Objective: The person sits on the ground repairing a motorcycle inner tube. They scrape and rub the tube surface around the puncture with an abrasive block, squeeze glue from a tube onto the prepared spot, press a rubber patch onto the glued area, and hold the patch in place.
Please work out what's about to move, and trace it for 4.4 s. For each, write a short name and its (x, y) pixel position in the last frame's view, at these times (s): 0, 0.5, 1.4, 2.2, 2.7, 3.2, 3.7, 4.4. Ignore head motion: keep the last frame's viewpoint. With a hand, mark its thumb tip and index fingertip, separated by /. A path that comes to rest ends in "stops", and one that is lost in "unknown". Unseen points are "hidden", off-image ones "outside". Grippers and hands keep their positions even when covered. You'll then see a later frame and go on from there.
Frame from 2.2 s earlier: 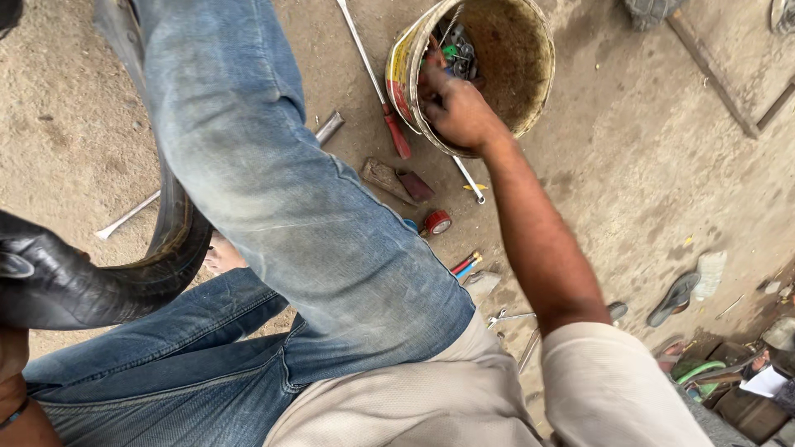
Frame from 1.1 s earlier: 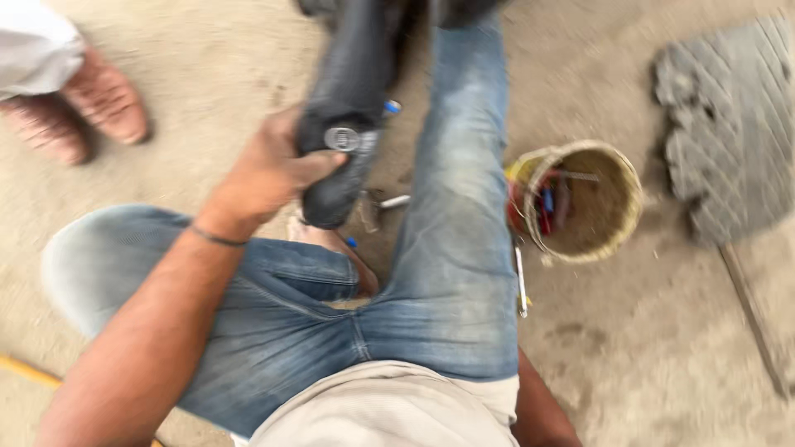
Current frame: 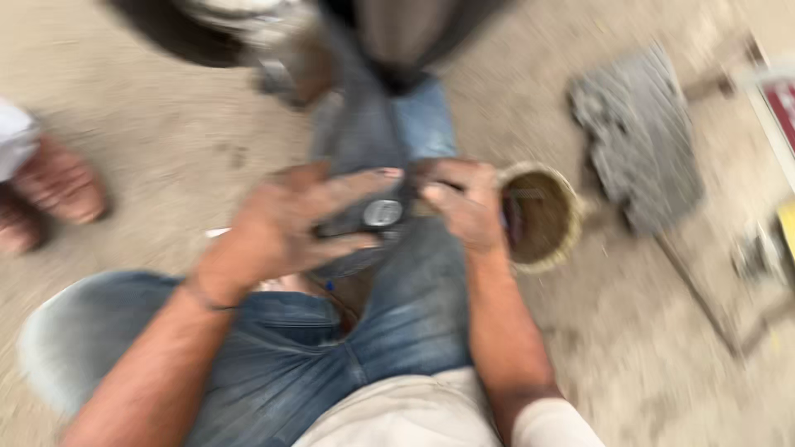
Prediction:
black rubber inner tube: (368, 161) (311, 162) (294, 165) (335, 85) (337, 102) stops
short wooden stick: (420, 202) (373, 186) hidden (378, 132) (376, 133) (370, 134) (375, 140) (377, 147)
slim metal hand tool: hidden hidden hidden (401, 167) (387, 191) (407, 182) (415, 196) (409, 193)
left hand: (356, 246)/(372, 177) (324, 227)/(323, 183) (375, 154)/(356, 97) (333, 161)/(335, 131) (327, 165)/(338, 136) (318, 166)/(337, 140) (319, 168)/(334, 140) (338, 172)/(333, 140)
right hand: (421, 193)/(413, 191) (495, 212)/(493, 203) (343, 95)/(352, 98) (402, 202)/(399, 209) (396, 225)/(395, 227) (399, 219)/(395, 226) (395, 214)/(390, 221) (387, 224)/(388, 226)

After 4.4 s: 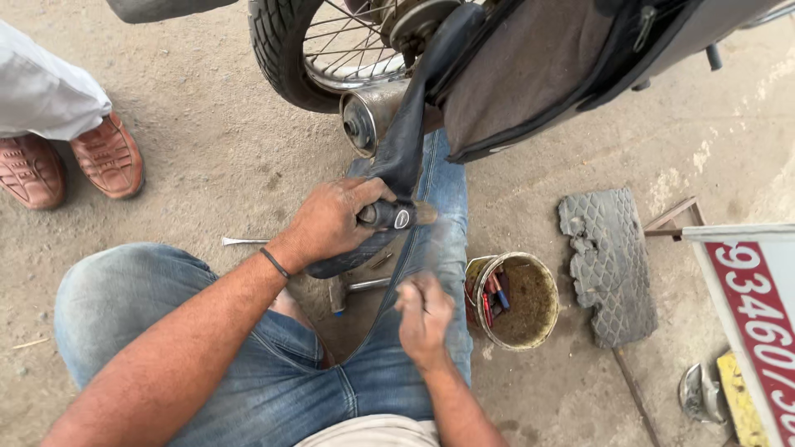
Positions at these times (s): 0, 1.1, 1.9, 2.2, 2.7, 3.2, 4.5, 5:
slim metal hand tool: (431, 261) (402, 247) (436, 261) (465, 290) hidden hidden (402, 247) (407, 250)

